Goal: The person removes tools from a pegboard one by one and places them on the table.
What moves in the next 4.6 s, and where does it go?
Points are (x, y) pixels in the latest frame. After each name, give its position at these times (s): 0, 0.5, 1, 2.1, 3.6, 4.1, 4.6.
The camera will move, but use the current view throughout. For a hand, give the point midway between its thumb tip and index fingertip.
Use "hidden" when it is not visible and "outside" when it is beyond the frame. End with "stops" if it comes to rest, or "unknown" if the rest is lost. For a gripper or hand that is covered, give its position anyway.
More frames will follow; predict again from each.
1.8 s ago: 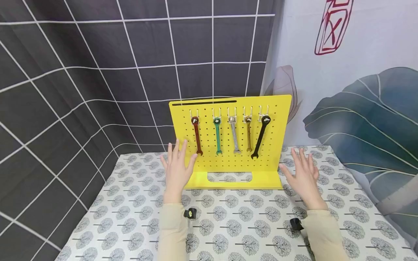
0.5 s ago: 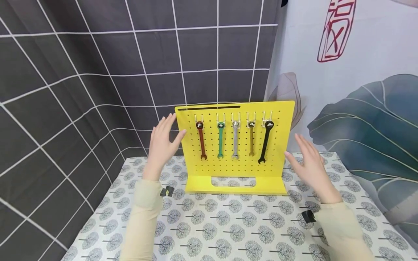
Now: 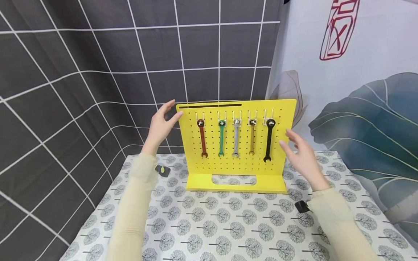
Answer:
black wrench: (269, 141) (269, 141) (266, 141) (267, 144) (282, 142) (301, 148) (308, 162)
left hand: (180, 106) (185, 103) (191, 104) stops
right hand: (288, 135) (277, 134) (273, 135) (271, 138) (284, 136) (305, 142) (314, 153)

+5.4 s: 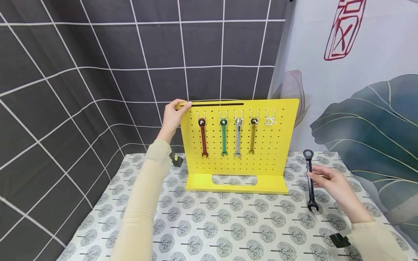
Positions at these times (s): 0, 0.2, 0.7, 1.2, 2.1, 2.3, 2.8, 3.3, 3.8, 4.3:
black wrench: (310, 181) (310, 184) (305, 193) (304, 197) (303, 206) (302, 205) (299, 205) stops
right hand: (314, 170) (313, 174) (308, 183) (306, 187) (302, 194) (302, 194) (300, 195) stops

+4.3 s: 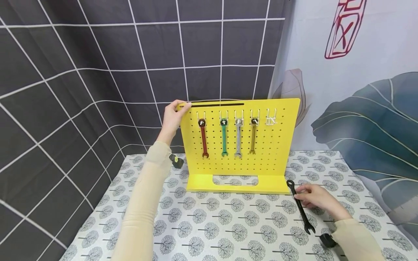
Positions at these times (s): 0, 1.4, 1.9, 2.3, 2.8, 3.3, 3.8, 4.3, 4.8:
right hand: (300, 193) (288, 161) (280, 153) (274, 146) (267, 141) (262, 139) (258, 139) (253, 140) (252, 145)

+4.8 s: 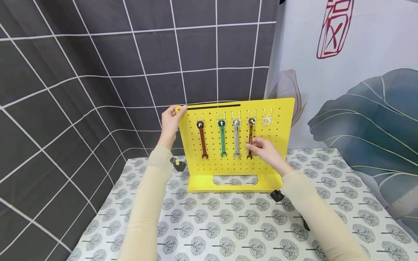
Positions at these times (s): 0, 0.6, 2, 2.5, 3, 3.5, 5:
gold wrench: (251, 139) (251, 142) (254, 144) (261, 144) (281, 144) (299, 146) (310, 179)
right hand: (249, 145) (251, 148) (253, 150) (261, 150) (279, 148) (297, 152) (312, 183)

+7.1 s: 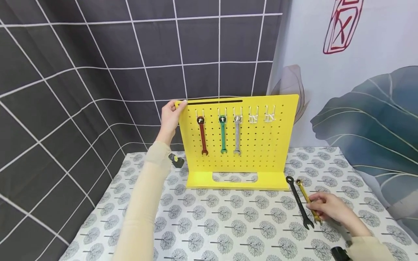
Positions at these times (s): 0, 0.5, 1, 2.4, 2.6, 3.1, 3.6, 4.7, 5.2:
right hand: (313, 204) (311, 203) (312, 203) (312, 184) (306, 177) (287, 164) (270, 151) (248, 143) (240, 146)

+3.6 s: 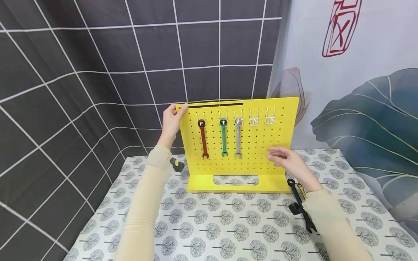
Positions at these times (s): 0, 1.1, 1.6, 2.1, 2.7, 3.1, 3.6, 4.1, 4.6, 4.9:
silver wrench: (238, 138) (238, 138) (236, 138) (234, 141) (237, 143) (237, 144) (240, 141) (255, 138) (286, 135) (300, 136)
right hand: (271, 153) (249, 145) (241, 148) (235, 150) (240, 150) (239, 150) (242, 150) (256, 148) (285, 146) (299, 146)

